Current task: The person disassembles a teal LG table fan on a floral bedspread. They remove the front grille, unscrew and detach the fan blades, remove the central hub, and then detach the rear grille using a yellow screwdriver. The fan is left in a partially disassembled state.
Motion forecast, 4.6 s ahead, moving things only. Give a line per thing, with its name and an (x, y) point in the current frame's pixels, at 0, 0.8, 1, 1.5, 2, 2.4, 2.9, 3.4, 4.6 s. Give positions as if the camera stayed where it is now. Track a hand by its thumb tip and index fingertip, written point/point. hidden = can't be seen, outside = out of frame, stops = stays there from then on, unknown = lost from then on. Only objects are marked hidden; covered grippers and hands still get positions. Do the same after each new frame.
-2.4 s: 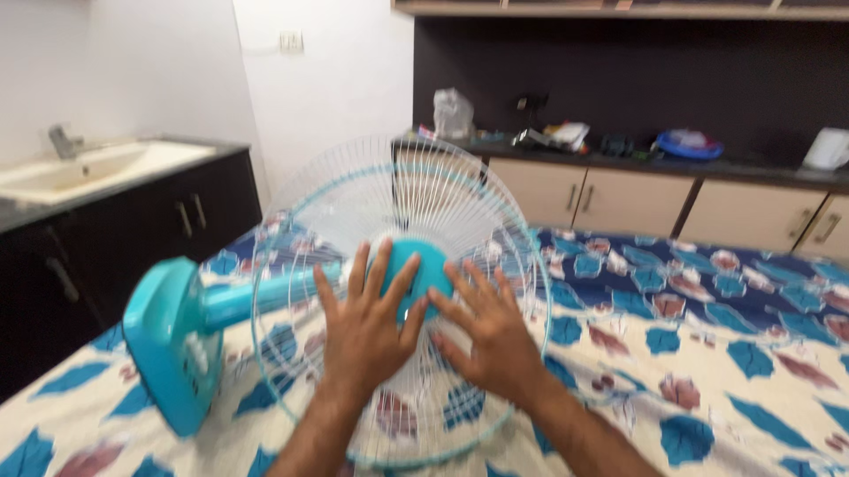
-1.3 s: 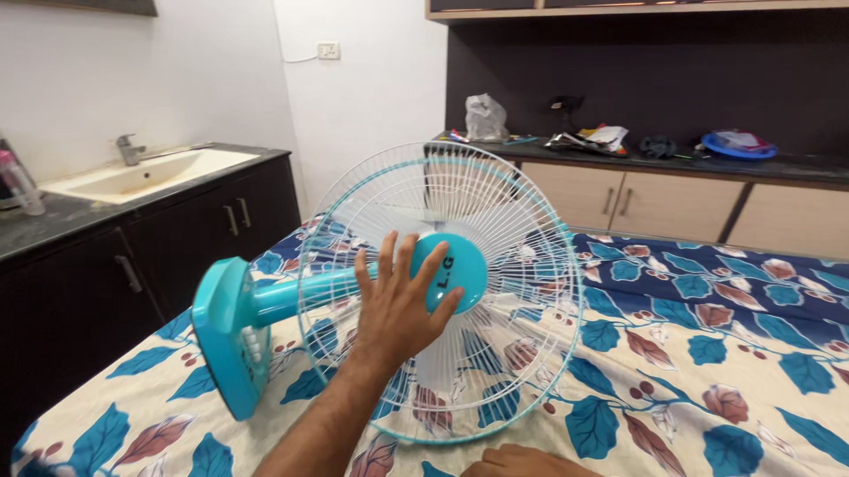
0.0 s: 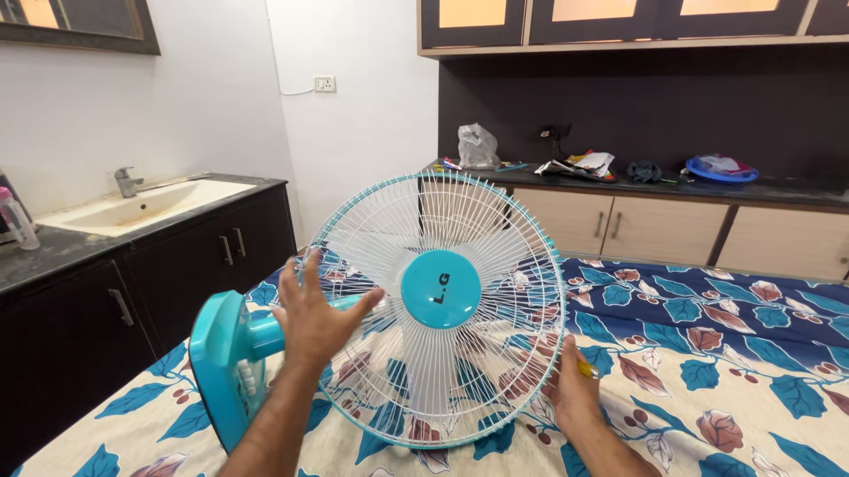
teal table fan: (371, 305) (366, 295) (365, 296) (370, 299) (379, 288) (390, 255) (425, 219) (441, 281) (436, 281)
teal-rimmed front grille: (439, 288) (419, 275) (422, 275) (428, 281) (436, 264) (438, 211) (456, 142) (452, 230) (438, 232)
yellow screwdriver: (584, 366) (578, 366) (577, 365) (564, 374) (580, 334) (610, 225) (692, 41) (640, 98) (652, 95)
translucent three-blade fan rotor: (434, 291) (417, 280) (420, 280) (424, 285) (433, 269) (439, 216) (455, 152) (451, 224) (434, 223)
left hand: (377, 298)/(312, 254) (348, 276)/(282, 268) (348, 278)/(281, 278) (331, 266)/(299, 271) (339, 262)/(307, 263) (340, 255)/(313, 258) (379, 245)/(365, 249) (403, 309)/(381, 324) (417, 300)/(375, 320)
right hand: (570, 341)/(554, 340) (560, 336)/(543, 332) (561, 335)/(544, 331) (564, 339)/(543, 328) (564, 303)/(562, 293) (585, 196)/(577, 184) (637, 26)/(610, 12) (594, 92)/(581, 49) (634, 35)/(607, 20)

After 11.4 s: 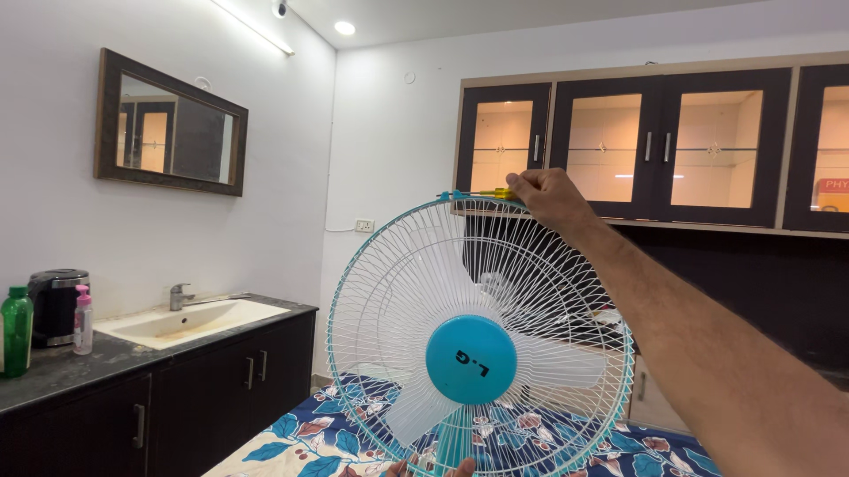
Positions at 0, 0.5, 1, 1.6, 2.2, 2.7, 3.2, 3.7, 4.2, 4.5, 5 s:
teal table fan: (460, 408) (459, 403) (462, 404) (461, 398) (457, 390) (467, 394) (469, 402) (462, 408) (456, 409) (462, 401) (463, 408)
teal-rimmed front grille: (471, 359) (465, 355) (465, 357) (469, 348) (471, 342) (495, 340) (515, 355) (521, 370) (515, 367) (519, 380) (588, 412)
yellow screwdriver: (499, 193) (496, 190) (501, 192) (515, 193) (529, 208) (569, 211) (614, 221) (646, 210) (658, 239) (648, 247) (703, 257)
translucent three-blade fan rotor: (466, 348) (463, 347) (465, 348) (467, 341) (466, 335) (478, 349) (476, 366) (469, 372) (462, 378) (467, 371) (472, 370)
left hand: (445, 444)/(396, 456) (449, 443)/(401, 455) (445, 441)/(396, 453) (437, 431)/(387, 444) (434, 424)/(382, 432) (436, 418)/(381, 423) (442, 419)/(379, 421) (397, 410)/(370, 407) (326, 337)/(337, 318) (358, 311)/(345, 291) (364, 287)/(359, 296)
right hand: (509, 178)/(509, 196) (510, 178)/(513, 190) (516, 180)/(519, 198) (526, 189)/(534, 204) (532, 218)/(538, 216) (573, 220)/(569, 222) (623, 235)/(615, 247) (657, 223)/(644, 242) (666, 250)/(653, 269) (657, 256)/(643, 277) (718, 267)/(703, 287)

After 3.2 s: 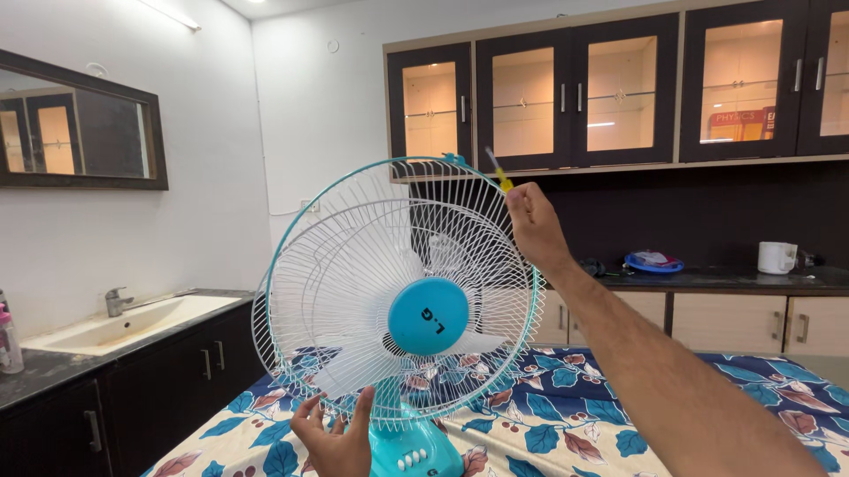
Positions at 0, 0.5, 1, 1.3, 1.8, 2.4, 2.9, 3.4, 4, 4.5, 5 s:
teal table fan: (390, 364) (385, 371) (380, 373) (386, 365) (390, 371) (390, 368) (390, 364) (382, 362) (385, 372) (371, 351) (315, 348)
teal-rimmed front grille: (427, 315) (434, 328) (433, 327) (438, 339) (501, 358) (627, 404) (595, 411) (586, 412) stops
yellow screwdriver: (503, 179) (528, 166) (544, 191) (537, 200) (581, 203) (659, 388) (569, 411) (466, 252) (476, 249) (507, 254) (473, 345)
translucent three-blade fan rotor: (394, 331) (389, 338) (383, 344) (388, 337) (394, 336) (397, 325) (400, 321) (396, 323) (405, 331) (413, 307) (376, 336)
black blade cap: hidden hidden (386, 353) (389, 344) (395, 345) (398, 336) (402, 329) (398, 332) (405, 340) (410, 314) (375, 332)
left hand: (370, 385)/(311, 398) (325, 384)/(303, 387) (238, 327)/(249, 307) (270, 297)/(257, 280) (276, 273)/(275, 282) (275, 269)/(274, 282) (278, 268)/(273, 284) (281, 277)/(262, 270) (369, 391)/(347, 399) (341, 361)/(323, 366) (246, 341)/(238, 347)
right hand: (510, 191)/(507, 203) (537, 177)/(530, 195) (551, 200)/(542, 219) (546, 207)/(536, 227) (593, 210)/(584, 230) (650, 401)/(662, 388) (572, 421)/(578, 413) (469, 259)/(484, 260) (478, 251)/(492, 255) (509, 260)/(515, 265) (476, 358)/(472, 371)

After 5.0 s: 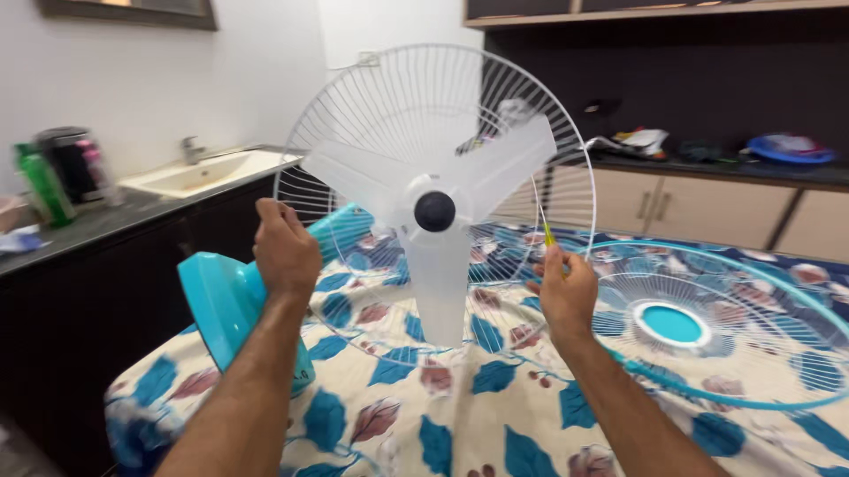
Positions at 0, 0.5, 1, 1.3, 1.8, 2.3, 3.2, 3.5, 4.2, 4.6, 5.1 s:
teal table fan: (365, 223) (360, 265) (366, 268) (363, 278) (364, 273) (371, 275) (362, 273) stops
yellow screwdriver: (548, 235) (512, 302) (514, 306) (526, 308) (590, 316) hidden hidden hidden hidden (520, 350) (520, 350)
translucent three-blade fan rotor: (434, 215) (423, 262) (414, 258) (423, 266) (423, 259) (426, 262) (425, 263) (421, 263) (425, 262) (430, 262) (425, 256)
black blade cap: (434, 211) (424, 258) (418, 253) (423, 260) (422, 255) (423, 257) (424, 258) (418, 256) (423, 252) stops
left hand: (290, 210)/(282, 215) (293, 238)/(287, 242) (313, 251)/(282, 239) (399, 259)/(405, 238) (425, 265)/(423, 242) (429, 265)/(421, 244) (433, 273)/(425, 246) (426, 268)/(393, 236) (436, 261)/(412, 246) (443, 254)/(412, 255) (444, 255)/(409, 259)
right hand: (551, 249)/(541, 262) (515, 310)/(507, 322) (520, 314)/(527, 321) (530, 305)/(534, 312) (604, 320)/(613, 336) (547, 334)/(565, 326) (437, 254)/(434, 240) (439, 256)/(434, 242) (447, 245)/(464, 213) (457, 241)/(474, 252) (457, 242)/(468, 254)

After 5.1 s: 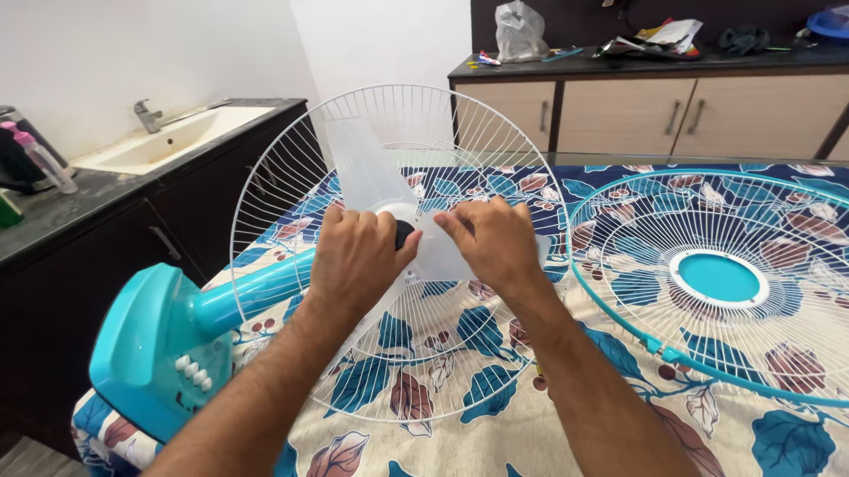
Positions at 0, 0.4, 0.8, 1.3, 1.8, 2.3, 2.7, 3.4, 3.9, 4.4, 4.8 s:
teal table fan: (332, 265) (332, 265) (332, 265) (332, 265) (332, 265) (332, 265) (332, 265) (313, 265) (295, 299) (258, 312) (258, 312)
translucent three-blade fan rotor: (402, 236) (398, 242) (389, 244) (388, 240) (390, 241) (383, 244) (386, 289) (392, 233) (402, 250) (396, 268) (385, 246)
black blade cap: (402, 233) (397, 238) (385, 236) (385, 233) (389, 235) (379, 238) (380, 288) (393, 223) (385, 254) (397, 263) (386, 239)
left hand: (420, 237)/(378, 246) (380, 257)/(344, 260) (380, 260)/(362, 247) (367, 246)/(367, 248) (370, 248)/(369, 251) (365, 248)/(362, 252) (355, 293)/(357, 304) (374, 243)/(376, 255) (382, 251)/(382, 266) (407, 275)/(376, 257) (398, 268)/(387, 220)
right hand: (434, 220)/(452, 230) (440, 226)/(460, 234) (370, 248)/(395, 220) (368, 247)/(413, 236) (369, 243)/(416, 243) (360, 254)/(401, 229) (364, 306)/(416, 277) (386, 234)/(427, 244) (380, 266)/(391, 234) (411, 259)/(417, 229) (438, 239)/(441, 185)

